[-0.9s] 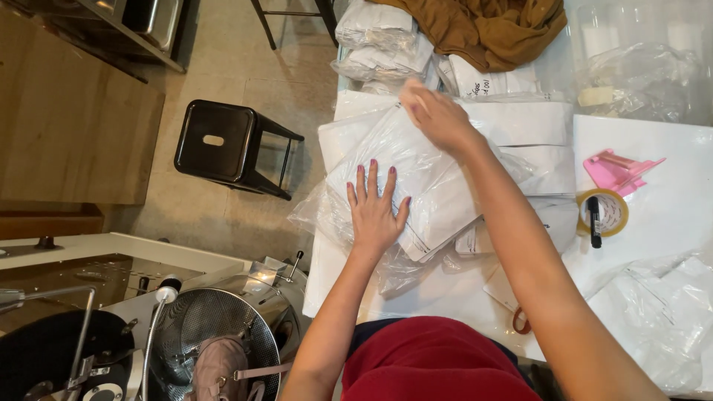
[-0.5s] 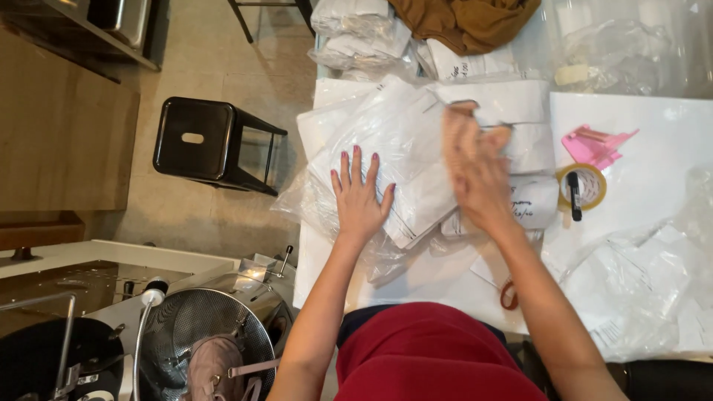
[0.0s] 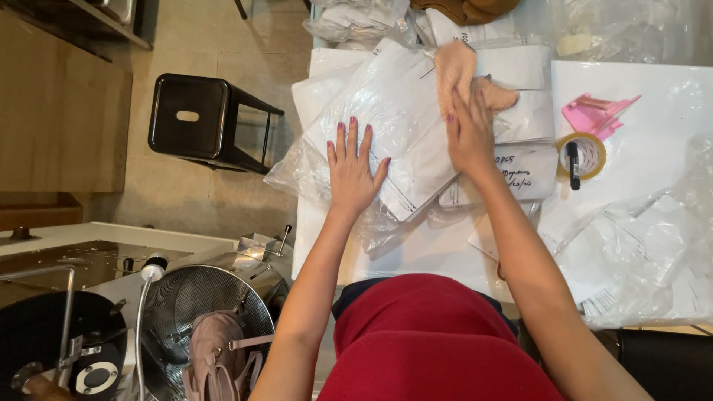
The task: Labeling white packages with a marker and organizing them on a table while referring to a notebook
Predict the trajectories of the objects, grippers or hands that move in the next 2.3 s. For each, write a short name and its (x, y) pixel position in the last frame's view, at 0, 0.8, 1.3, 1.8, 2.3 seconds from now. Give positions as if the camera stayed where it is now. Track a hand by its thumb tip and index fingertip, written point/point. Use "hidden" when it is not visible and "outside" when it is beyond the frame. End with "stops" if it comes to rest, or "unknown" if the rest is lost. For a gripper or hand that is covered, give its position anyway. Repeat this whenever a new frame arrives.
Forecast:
peach knitted cloth: (462, 80) (503, 105) (520, 128) (504, 145) (422, 123)
left hand: (389, 157)/(369, 126) (413, 256)/(407, 213) (361, 223)/(334, 211) (338, 208)/(340, 211) (332, 217)/(330, 236)
right hand: (450, 118)/(453, 92) (495, 135)/(493, 111) (530, 115)/(526, 125) (532, 133)/(518, 137) (431, 136)/(431, 110)

